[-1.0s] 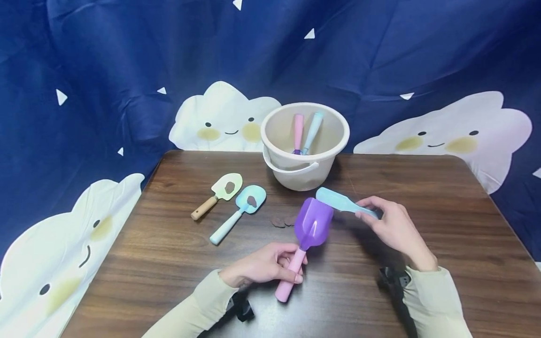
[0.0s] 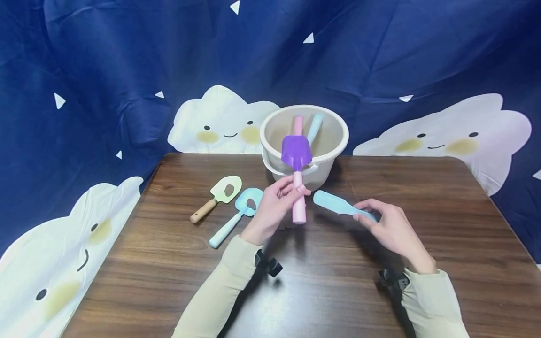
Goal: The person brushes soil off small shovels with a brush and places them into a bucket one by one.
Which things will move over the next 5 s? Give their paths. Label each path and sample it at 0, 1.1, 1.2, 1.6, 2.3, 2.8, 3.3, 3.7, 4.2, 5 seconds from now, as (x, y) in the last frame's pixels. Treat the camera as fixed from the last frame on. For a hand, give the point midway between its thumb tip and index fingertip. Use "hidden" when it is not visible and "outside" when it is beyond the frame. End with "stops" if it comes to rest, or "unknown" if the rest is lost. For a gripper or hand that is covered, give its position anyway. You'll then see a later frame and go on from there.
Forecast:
purple shovel with pink handle: (298, 173) (300, 141) stops
light blue shovel with pale handle: (238, 215) (238, 215) (238, 215) (238, 215) (238, 215) (241, 214) (240, 216) (235, 218) (248, 227) (281, 245)
light blue brush: (343, 207) (346, 206) (345, 206) (346, 206) (346, 206) (346, 208) (343, 208) (345, 208) (337, 211) (309, 227)
left hand: (311, 185) (307, 180) (303, 185) (280, 199) (232, 222) (235, 226) (238, 229) (237, 235) (256, 246) (293, 267)
right hand: (360, 212) (363, 212) (363, 212) (364, 212) (364, 212) (363, 213) (361, 213) (362, 214) (355, 217) (327, 231)

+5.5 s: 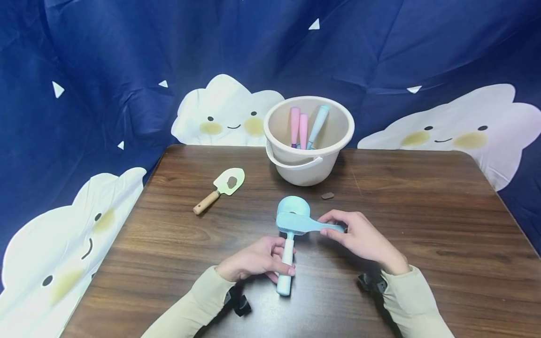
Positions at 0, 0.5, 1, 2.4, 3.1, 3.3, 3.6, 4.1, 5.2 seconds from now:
light blue shovel with pale handle: (290, 240) (286, 245) (294, 245) (299, 245) (304, 250) (305, 253) (304, 250) stops
light blue brush: (308, 224) (309, 223) (314, 218) (319, 223) (330, 215) (334, 210) (334, 208) (320, 230) (327, 223)
left hand: (300, 266) (298, 271) (302, 271) (306, 270) (311, 278) (311, 279) (310, 277) (307, 275) (309, 272)
right hand: (326, 227) (327, 225) (331, 219) (337, 226) (349, 219) (352, 215) (352, 216) (338, 234) (346, 227)

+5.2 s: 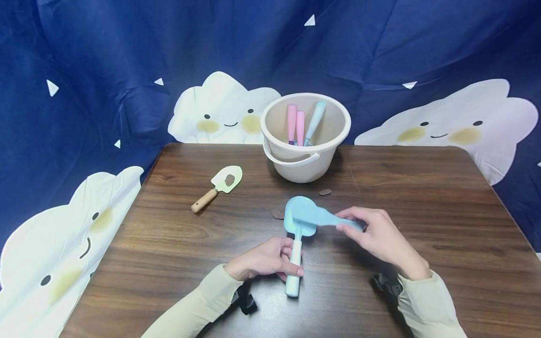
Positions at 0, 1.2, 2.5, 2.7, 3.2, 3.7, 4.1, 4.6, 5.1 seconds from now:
light blue brush: (325, 219) (333, 205) (326, 211) (319, 228) (319, 215) (326, 205) (324, 226) (329, 208) (323, 216)
right hand: (343, 222) (351, 212) (344, 217) (337, 229) (338, 218) (344, 211) (342, 228) (348, 212) (342, 219)

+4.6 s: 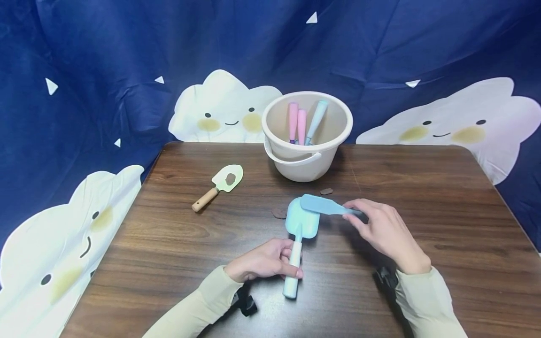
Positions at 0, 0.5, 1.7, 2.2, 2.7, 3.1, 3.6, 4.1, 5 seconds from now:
light blue brush: (330, 207) (324, 216) (325, 213) (330, 220) (332, 207) (322, 222) (328, 205) (327, 223) (338, 204)
right hand: (350, 212) (344, 219) (343, 218) (348, 223) (350, 214) (341, 223) (347, 211) (347, 227) (358, 210)

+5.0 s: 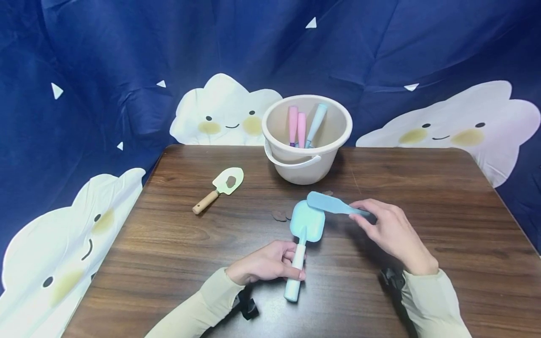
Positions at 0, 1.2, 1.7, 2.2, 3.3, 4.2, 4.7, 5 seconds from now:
light blue shovel with pale handle: (301, 245) (297, 233) (294, 226) (299, 233) (303, 236) stops
light blue brush: (338, 207) (344, 198) (326, 210) (309, 224) (323, 204) (331, 200) (317, 214) (310, 224)
left hand: (309, 273) (304, 251) (308, 246) (313, 255) (315, 261) stops
right hand: (357, 212) (363, 207) (345, 216) (329, 227) (342, 211) (348, 208) (336, 218) (329, 226)

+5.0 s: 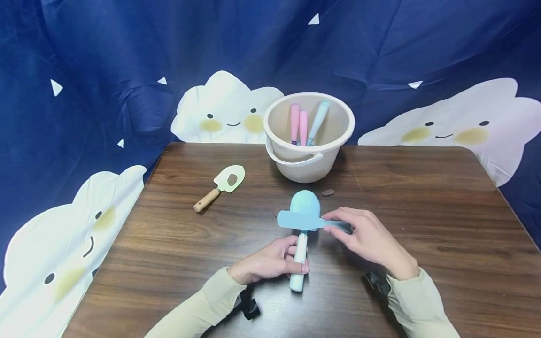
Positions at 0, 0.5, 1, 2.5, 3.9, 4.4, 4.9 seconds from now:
light blue brush: (311, 223) (328, 198) (319, 219) (310, 223) (319, 220) (326, 203) (336, 189)
right hand: (331, 225) (346, 205) (338, 220) (329, 225) (338, 221) (344, 209) (354, 200)

